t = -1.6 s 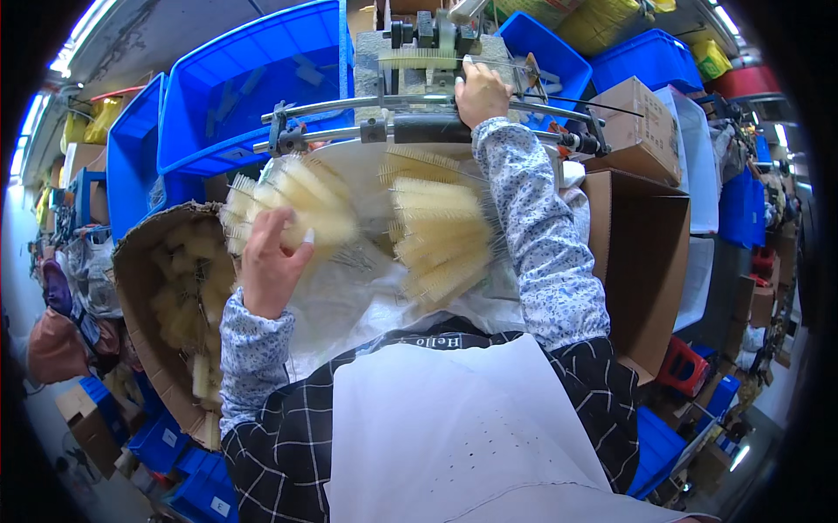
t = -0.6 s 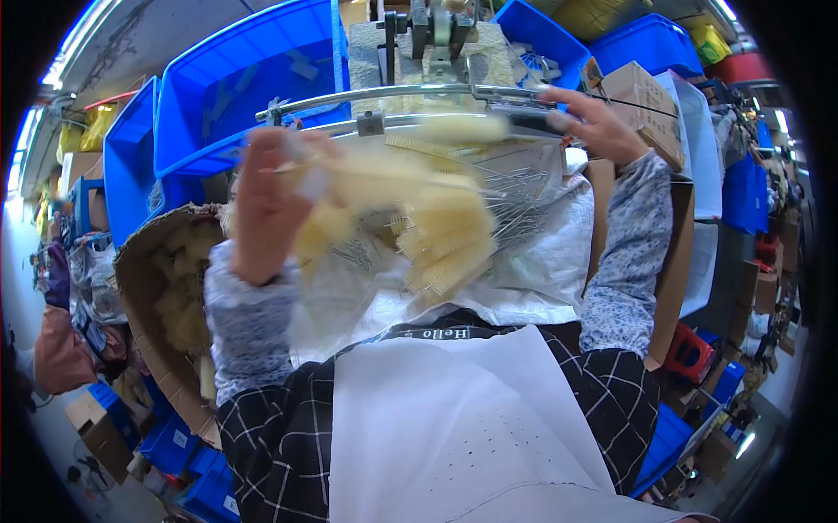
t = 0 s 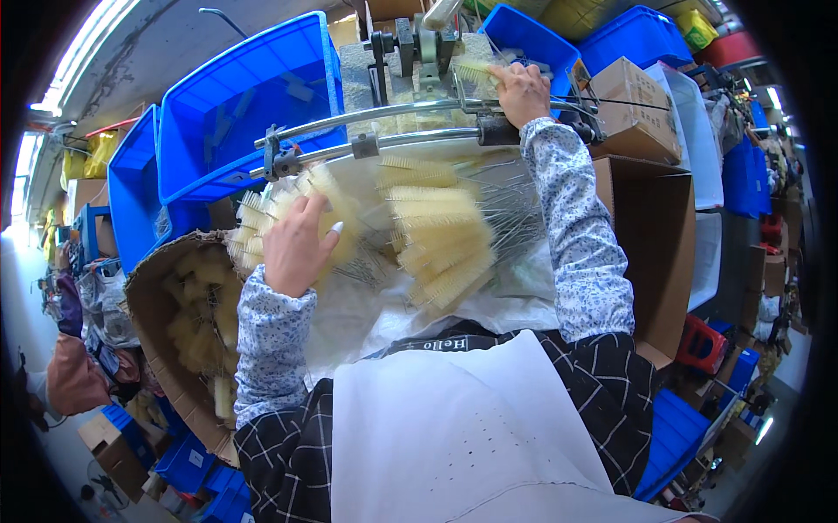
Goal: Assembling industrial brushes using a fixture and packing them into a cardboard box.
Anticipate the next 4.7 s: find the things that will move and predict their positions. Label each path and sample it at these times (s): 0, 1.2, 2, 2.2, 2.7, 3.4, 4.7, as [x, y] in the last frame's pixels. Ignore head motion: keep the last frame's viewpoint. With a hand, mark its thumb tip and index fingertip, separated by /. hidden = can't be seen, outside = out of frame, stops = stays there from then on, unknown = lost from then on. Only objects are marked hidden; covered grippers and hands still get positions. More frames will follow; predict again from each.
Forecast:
sliding fixture carriage with black grip: [513, 131] [511, 130] [461, 130] [497, 130] [506, 136] [513, 130] [490, 131]
cream bristle brush with wire stem: [477, 71] [484, 63] [435, 63] [472, 62] [511, 67] [438, 184] [438, 184]
cream bristle brush with wire stem: hidden [199, 284] [281, 230] [266, 228] [383, 175] [475, 70] [464, 62]
left hand: [334, 233]/[321, 205] [142, 306]/[111, 277] [224, 246]/[196, 208] [210, 248]/[182, 214] [328, 174]/[313, 135] [346, 200]/[334, 174] [166, 246]/[136, 217]
right hand: [503, 84]/[492, 69] [524, 87]/[531, 67] [481, 82]/[484, 68] [513, 82]/[517, 67] [579, 85]/[573, 79] [497, 82]/[485, 67] [505, 82]/[510, 65]

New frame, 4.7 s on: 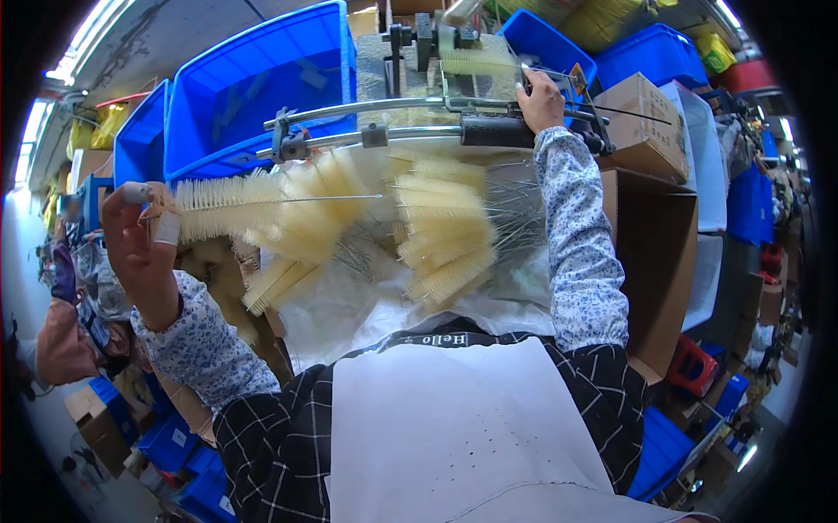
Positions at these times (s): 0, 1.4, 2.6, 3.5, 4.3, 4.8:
sliding fixture carriage with black grip: [498, 132] [522, 134] [521, 133] [444, 128] [533, 132] [523, 131]
cream bristle brush with wire stem: [478, 61] [500, 106] [455, 170] [455, 170] [455, 170] hidden
cream bristle brush with wire stem: [229, 207] [424, 154] [482, 61] [432, 58] [507, 62] [453, 174]
cream bristle brush with wire stem: hidden hidden hidden [261, 195] [298, 150] [459, 155]
left hand: [165, 219]/[138, 188] [376, 146]/[368, 112] [289, 225]/[291, 197] [209, 209]/[188, 166] [234, 159]/[214, 114] [432, 149]/[418, 104]
right hand: [517, 85]/[523, 69] [569, 123]/[558, 109] [505, 70]/[488, 58] [471, 79]/[478, 63] [562, 74]/[564, 62] [534, 146]/[513, 126]

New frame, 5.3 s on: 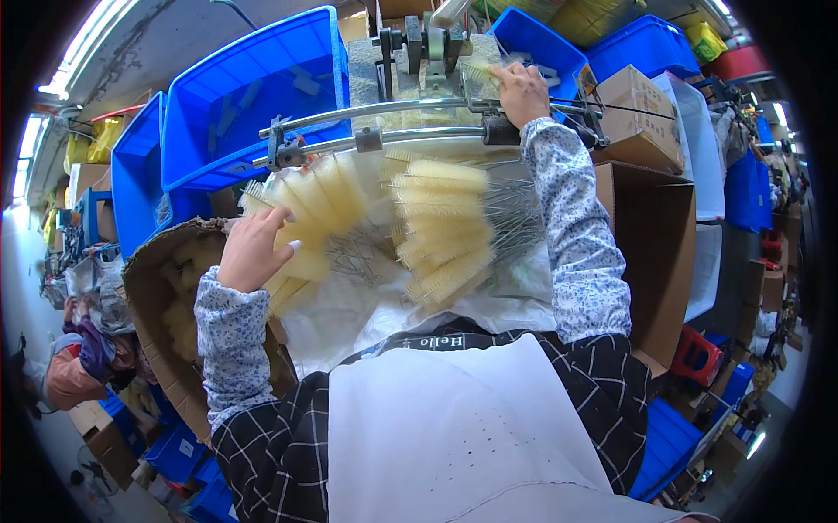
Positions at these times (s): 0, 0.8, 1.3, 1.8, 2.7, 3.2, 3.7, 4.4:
cream bristle brush with wire stem: [482, 69] [472, 66] [480, 72] [491, 151] [483, 74] [474, 73] [473, 77] [468, 62]
left hand: [295, 255]/[288, 220] [286, 264]/[288, 238] [306, 221]/[305, 192] [462, 186]/[454, 166] [470, 176]/[469, 130] [478, 189]/[489, 149] [475, 189]/[490, 152] [471, 187]/[490, 152]
right hand: [504, 83]/[492, 69] [492, 75]/[482, 63] [500, 77]/[491, 67] [517, 151]/[497, 135] [503, 82]/[492, 70] [491, 80]/[481, 67] [489, 82]/[477, 71] [492, 72]/[475, 62]

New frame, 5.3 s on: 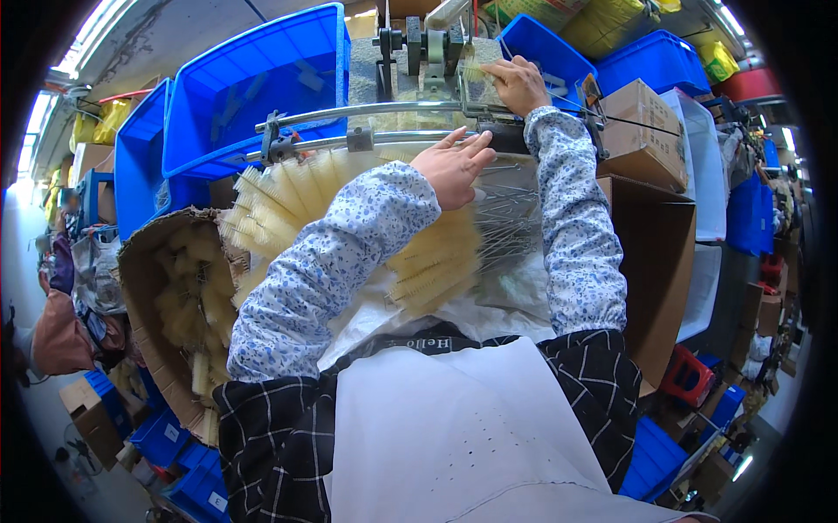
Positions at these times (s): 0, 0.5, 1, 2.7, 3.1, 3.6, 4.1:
cream bristle brush with wire stem: [477, 71] [507, 132] [423, 238] hidden hidden hidden hidden
cream bristle brush with wire stem: hidden hidden hidden [273, 244] [217, 251] [402, 205] [483, 70]
left hand: [468, 190]/[487, 155] [443, 178]/[442, 157] [376, 253]/[372, 242] [253, 254]/[258, 242] [165, 251]/[156, 234] [296, 221]/[281, 190] [220, 188]/[204, 172]
right hand: [496, 77]/[484, 67] [541, 148]/[526, 124] [467, 254]/[436, 219] [453, 228]/[437, 194] [429, 226]/[407, 196] [413, 211]/[395, 204] [498, 80]/[483, 71]

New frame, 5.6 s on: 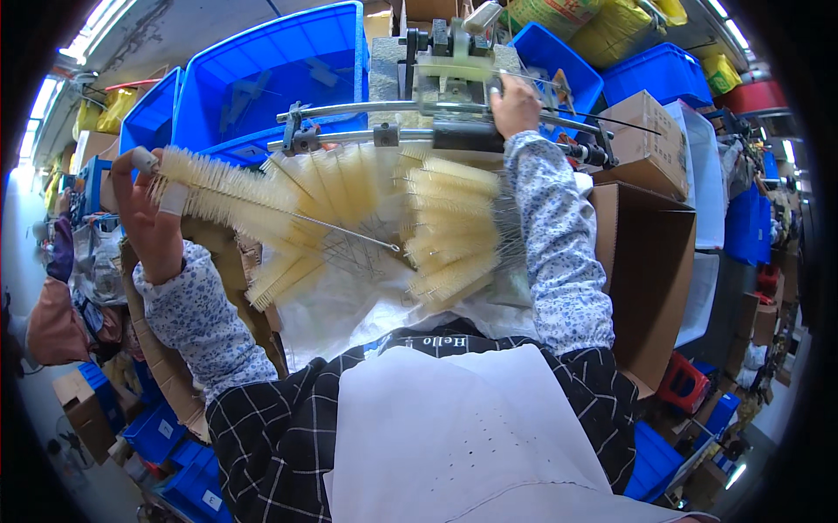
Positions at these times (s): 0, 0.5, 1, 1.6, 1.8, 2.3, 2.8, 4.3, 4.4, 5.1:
sliding fixture carriage with black grip: [469, 137] [481, 136] [538, 143] [536, 144] [535, 145] [529, 143] [530, 144] stops
cream bristle brush with wire stem: [454, 69] [469, 70] [519, 80] [463, 175] [463, 175] [463, 175] [463, 175] [463, 175] [463, 175] hidden
cream bristle brush with wire stem: [229, 194] [256, 181] [332, 151] [441, 160] [512, 88] [501, 81] [500, 75] [514, 76] [515, 78] [465, 223]
cream bristle brush with wire stem: hidden hidden hidden hidden hidden [273, 208] [248, 191] [213, 167] [233, 153] [453, 172]
left hand: [172, 188]/[148, 156] [186, 174]/[175, 137] [281, 137]/[262, 88] [414, 181]/[385, 126] [255, 175]/[227, 152] [247, 193]/[238, 177] [218, 189]/[202, 154] [160, 179]/[132, 157] [184, 170]/[159, 137] [438, 193]/[438, 141]
right hand: [495, 91]/[501, 75] [508, 96]/[513, 81] [574, 91]/[571, 87] [477, 166]/[461, 150] [530, 105]/[520, 93] [522, 97]/[513, 80] [523, 86]/[505, 71] [548, 98]/[551, 86] [562, 90]/[563, 84] [480, 177]/[457, 157]

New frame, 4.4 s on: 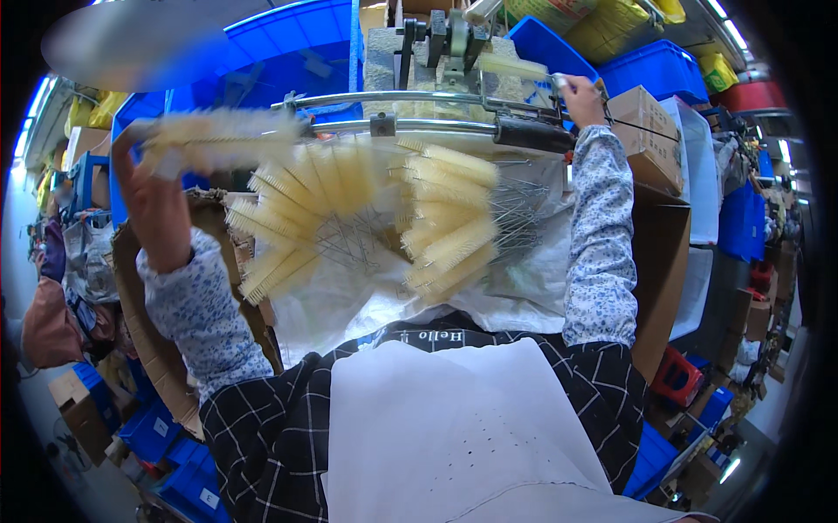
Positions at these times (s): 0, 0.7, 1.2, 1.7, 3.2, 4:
sliding fixture carriage with black grip: [534, 135] [540, 134] [528, 134] [526, 134] [505, 130] [533, 133]
cream bristle brush with wire stem: [513, 67] [469, 212] stops
cream bristle brush with wire stem: [223, 141] [455, 158] [499, 71] [495, 70] [485, 61] [460, 169]
cream bristle brush with wire stem: hidden hidden [272, 231] [249, 221] [214, 173] [488, 125]
left hand: [169, 159]/[144, 125] [440, 181]/[441, 127] [249, 219]/[238, 208] [218, 217]/[214, 182] [155, 185]/[142, 139] [459, 124]/[449, 91]
right hand: [560, 80]/[561, 75] [483, 165]/[458, 145] [520, 87]/[511, 70] [517, 84]/[507, 66] [530, 91]/[537, 74] [527, 144]/[503, 120]

